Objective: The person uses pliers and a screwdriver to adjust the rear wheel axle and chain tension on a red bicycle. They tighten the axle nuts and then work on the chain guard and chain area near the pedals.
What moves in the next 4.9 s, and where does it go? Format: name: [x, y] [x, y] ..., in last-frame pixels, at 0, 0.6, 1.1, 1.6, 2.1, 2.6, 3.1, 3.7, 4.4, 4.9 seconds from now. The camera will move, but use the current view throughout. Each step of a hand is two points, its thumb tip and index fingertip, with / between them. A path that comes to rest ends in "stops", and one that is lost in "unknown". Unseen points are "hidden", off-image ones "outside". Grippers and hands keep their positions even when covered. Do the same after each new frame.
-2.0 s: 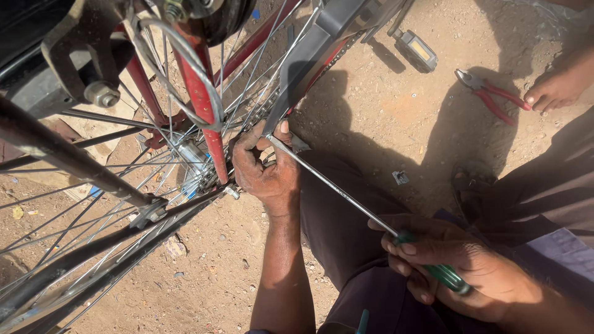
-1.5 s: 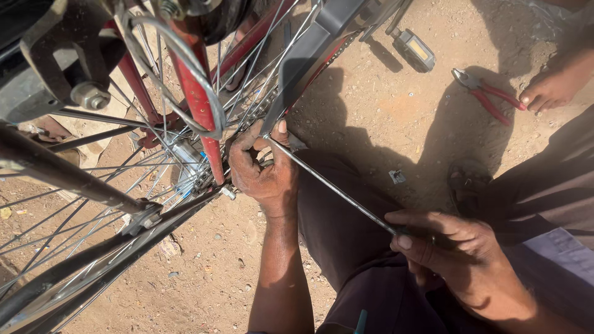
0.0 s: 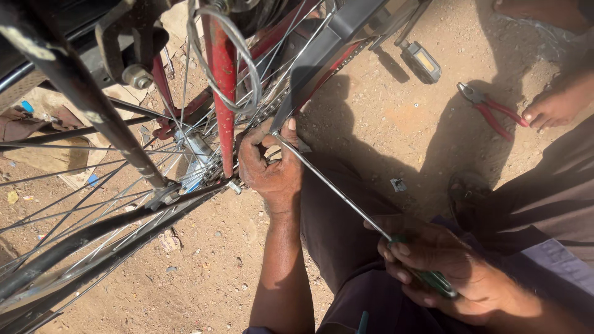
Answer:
green-handled screwdriver: [368, 219] [459, 171] outside outside [556, 6] [499, 78] [547, 25] outside outside outside
black chain guard: [329, 45] [330, 32] [381, 10] outside outside outside outside outside outside outside
left hand: [291, 123]/[270, 128] [251, 149]/[230, 156] [282, 151]/[271, 163] [316, 64]/[299, 73] [328, 87]/[308, 86] [370, 37]/[327, 52] outside outside outside outside
right hand: [400, 242]/[377, 234] [492, 195]/[466, 185] outside outside/[591, 1] [561, 26]/[564, 24] [505, 105]/[513, 90] [554, 50]/[556, 43] outside outside outside

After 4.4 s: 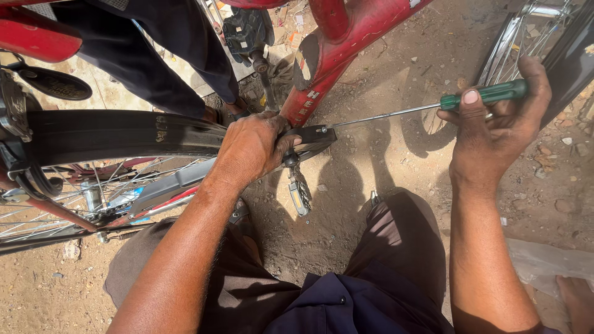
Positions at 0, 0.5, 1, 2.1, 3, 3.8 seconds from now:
green-handled screwdriver: [429, 108] [432, 104] [416, 95] [394, 106] [395, 108] [403, 123]
black chain guard: [295, 144] [297, 143] [213, 169] [213, 173] [211, 172] [207, 172]
right hand: [468, 94]/[524, 68] [473, 91]/[521, 64] [460, 81]/[499, 41] [464, 68]/[503, 22] [474, 67]/[502, 42] [459, 97]/[466, 76]

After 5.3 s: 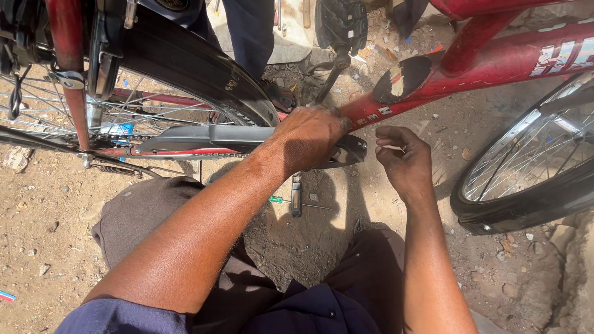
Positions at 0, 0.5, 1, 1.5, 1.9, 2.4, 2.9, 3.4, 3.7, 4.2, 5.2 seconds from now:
black chain guard: [249, 139] [248, 139] [245, 136] [258, 146] [266, 142] [267, 141] [246, 143] stops
small silver screw: [364, 146] [361, 146] [363, 144] [370, 151] [378, 145] [377, 145] [359, 145] [362, 150] stops
left hand: [333, 145]/[338, 131] [334, 145]/[338, 133] [336, 145]/[339, 133] [347, 151]/[349, 140] [349, 147]/[354, 136] [352, 147]/[355, 135] [334, 150]/[340, 135] [337, 155]/[340, 142] stops
right hand: [374, 148]/[371, 134] [368, 143]/[369, 145] [369, 141]/[370, 143] [377, 149]/[380, 154] [384, 146]/[387, 150] [391, 144]/[391, 138] [366, 151]/[368, 155] [367, 150]/[370, 156] [367, 151]/[368, 147] stops

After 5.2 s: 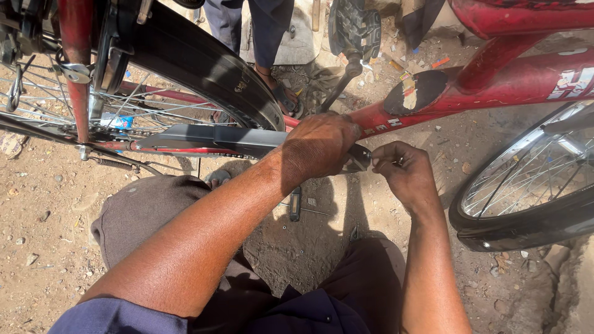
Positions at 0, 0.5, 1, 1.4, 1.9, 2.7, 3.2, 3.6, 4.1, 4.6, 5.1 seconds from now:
black chain guard: [254, 142] [254, 144] [256, 143] [257, 142] [255, 143] [254, 144] [253, 143] [254, 143] [265, 139] [275, 147] [291, 145]
small silver screw: [368, 156] [367, 157] [370, 157] [371, 156] [370, 158] [365, 156] [364, 153] [380, 161] [383, 167] [376, 164] [362, 168]
left hand: [344, 159]/[346, 144] [346, 162]/[346, 148] [346, 157]/[348, 145] [346, 156]/[349, 145] [347, 154]/[349, 144] [345, 160]/[348, 146] [343, 160]/[347, 145] [356, 160]/[355, 138] [360, 163]/[359, 144] [357, 166]/[355, 158] [362, 175]/[378, 163]
right hand: [374, 155]/[373, 156] [375, 158]/[378, 160] [374, 160]/[376, 151] [372, 153]/[374, 159] [371, 153]/[373, 153] [370, 156]/[372, 163] [370, 154]/[371, 161] [391, 163]/[387, 158] [390, 170]/[382, 165] [383, 169]/[377, 162] [368, 175]/[367, 166]

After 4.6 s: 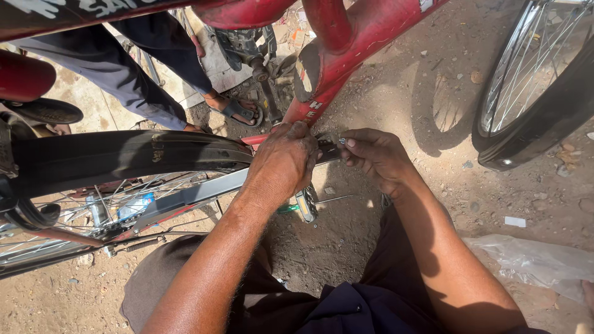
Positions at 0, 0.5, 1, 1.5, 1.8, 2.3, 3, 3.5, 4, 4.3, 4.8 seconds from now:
black chain guard: [232, 182] [239, 176] [237, 176] [247, 173] [250, 170] [250, 172] [265, 167] [268, 170] [271, 179] stops
small silver screw: [343, 141] [326, 154] [324, 162] [332, 142] [325, 141] hidden hidden hidden hidden hidden hidden
left hand: [316, 157]/[313, 150] [323, 164]/[332, 145] [321, 169]/[325, 155] [327, 146]/[322, 139] [323, 141]/[318, 137] [316, 157]/[319, 129] [332, 157]/[331, 148] [312, 193]/[335, 166] [317, 208]/[336, 179] [315, 207]/[333, 180] [318, 204]/[331, 179]
right hand: [352, 142]/[344, 137] [336, 157]/[333, 148] [337, 168]/[332, 154] [334, 146]/[335, 139] [329, 150]/[329, 146] [339, 141]/[337, 136] [356, 162]/[357, 155] [360, 155]/[359, 155] [315, 160]/[311, 154] [309, 166]/[308, 157] [313, 158]/[305, 152]

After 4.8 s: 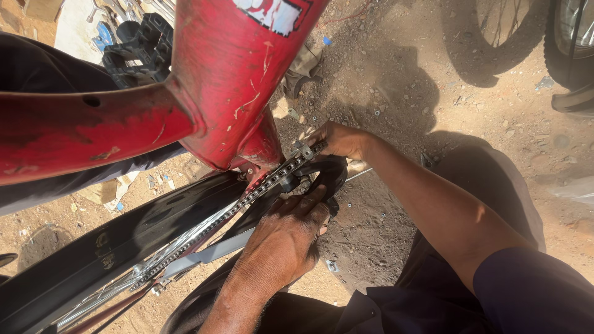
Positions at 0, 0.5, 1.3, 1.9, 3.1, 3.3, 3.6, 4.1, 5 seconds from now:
right hand: [313, 154]/[303, 146] [311, 162]/[317, 141] [307, 164]/[304, 154] [310, 167]/[303, 159] [310, 174]/[305, 147] [308, 175]/[308, 154] [304, 171]/[302, 157] [316, 155]/[299, 148] [313, 147]/[308, 145]

